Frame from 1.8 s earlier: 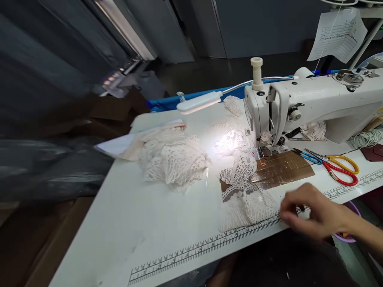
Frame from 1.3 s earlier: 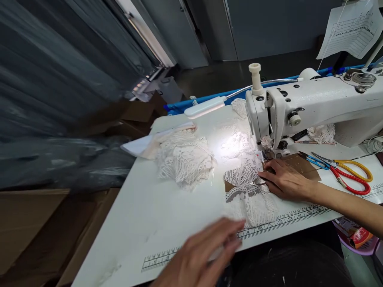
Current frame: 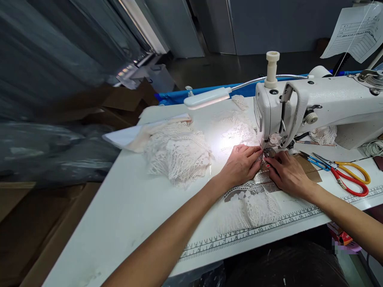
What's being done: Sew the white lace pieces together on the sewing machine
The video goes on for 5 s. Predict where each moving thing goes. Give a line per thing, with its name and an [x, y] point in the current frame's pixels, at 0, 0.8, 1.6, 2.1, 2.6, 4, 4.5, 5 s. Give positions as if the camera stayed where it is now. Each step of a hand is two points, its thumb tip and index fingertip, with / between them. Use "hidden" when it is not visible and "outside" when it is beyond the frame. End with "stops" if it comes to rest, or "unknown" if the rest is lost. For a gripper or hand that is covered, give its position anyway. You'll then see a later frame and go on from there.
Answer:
white lace piece: [254, 172] [252, 165] [250, 143] hidden hidden [252, 140] stops
white lace piece: [251, 205] [251, 205] [251, 205] [251, 205] [249, 191] [247, 174] stops
left hand: [261, 160]/[265, 153] [262, 161]/[266, 161] [252, 150]/[252, 151] unknown
right hand: [268, 168]/[264, 160] [273, 169]/[264, 161] [277, 167]/[269, 165] [274, 168]/[273, 167] [281, 172]/[273, 173] [272, 172]/[261, 166] [270, 174]/[262, 169] [268, 171]/[266, 171]

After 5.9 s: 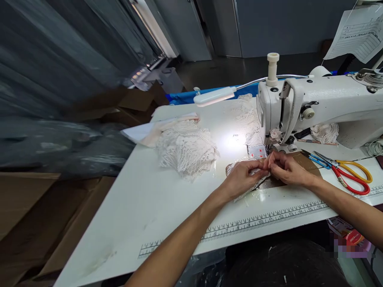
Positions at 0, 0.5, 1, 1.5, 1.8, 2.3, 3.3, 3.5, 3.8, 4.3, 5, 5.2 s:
left hand: [266, 171]/[267, 175] [269, 177]/[271, 178] [261, 174]/[258, 178] [257, 176]/[255, 178] [255, 174]/[252, 176] [257, 175]/[252, 178] [255, 172]/[246, 172] [253, 175]/[247, 175] [250, 177]/[248, 177] [251, 181]/[253, 181] [247, 183]/[253, 184] [246, 183]/[253, 184]
right hand: [267, 166]/[271, 169] [278, 176]/[274, 173] [271, 176]/[270, 183] [268, 175]/[264, 167] [256, 185]/[263, 171] [267, 172]/[262, 175] [261, 173]/[260, 171] [264, 170]/[265, 175] [272, 165]/[273, 172] [255, 189]/[255, 178] [274, 177]/[270, 180] [266, 184]/[262, 181]

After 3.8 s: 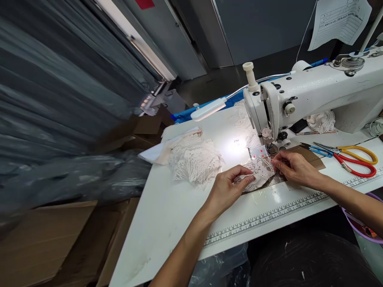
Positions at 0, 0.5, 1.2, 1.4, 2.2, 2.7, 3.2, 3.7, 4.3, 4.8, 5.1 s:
white lace piece: [257, 173] [256, 173] [259, 173] [258, 173] [256, 175] [257, 176] [256, 175] [251, 180] [261, 183] [256, 183] [254, 187]
left hand: [253, 176]/[251, 176] [254, 179]/[256, 179] [250, 181]/[255, 182] [249, 182]/[256, 182] [250, 185]/[254, 186] [251, 186]/[252, 186] [250, 186]/[252, 187] [253, 186]/[253, 191] [257, 184]/[257, 186] [256, 175]/[252, 165] [255, 178]/[253, 176]
right hand: [272, 162]/[274, 168] [259, 186]/[258, 177] [275, 173]/[272, 176] [269, 180]/[265, 178] [264, 182]/[275, 188] [264, 176]/[271, 179] [267, 182]/[272, 184] [254, 193]/[257, 199] [266, 199]/[259, 205] [276, 176]/[273, 166] [257, 186]/[250, 172]

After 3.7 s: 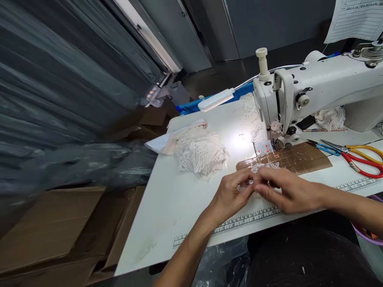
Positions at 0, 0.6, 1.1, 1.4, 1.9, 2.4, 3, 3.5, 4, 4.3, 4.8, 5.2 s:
white lace piece: [257, 174] [267, 177] [262, 177] [260, 180] [257, 183] [261, 183] [250, 166] [262, 162] [266, 164] [261, 158] stops
left hand: [258, 180]/[258, 185] [263, 178]/[262, 181] [263, 168]/[257, 159] [262, 171]/[259, 170] [262, 177]/[258, 170] [254, 179]/[260, 178] [236, 154]/[241, 158] [285, 179]/[284, 171] [265, 156]/[266, 150] [262, 157]/[260, 147] [274, 169]/[276, 165] [275, 173]/[278, 168]
right hand: [260, 186]/[263, 193] [271, 193]/[264, 199] [282, 171]/[278, 161] [263, 180]/[256, 166] [260, 178]/[265, 183] [262, 175]/[269, 177] [274, 213]/[285, 215] [313, 178]/[316, 188] [287, 155]/[283, 157] [291, 152]/[288, 156] [282, 158]/[271, 156] [284, 157]/[272, 156]

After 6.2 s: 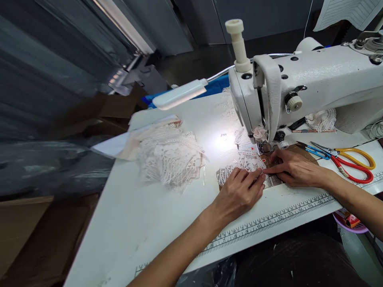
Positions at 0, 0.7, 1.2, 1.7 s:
white lace piece: [245, 163] [248, 160] [249, 156] [248, 151]
left hand: [262, 183]/[265, 177] [260, 174]/[261, 163] [258, 165]/[261, 158] [257, 161]/[261, 155]
right hand: [274, 171]/[261, 174] [273, 174]/[262, 174] [270, 170]/[259, 170] [270, 167]/[258, 166]

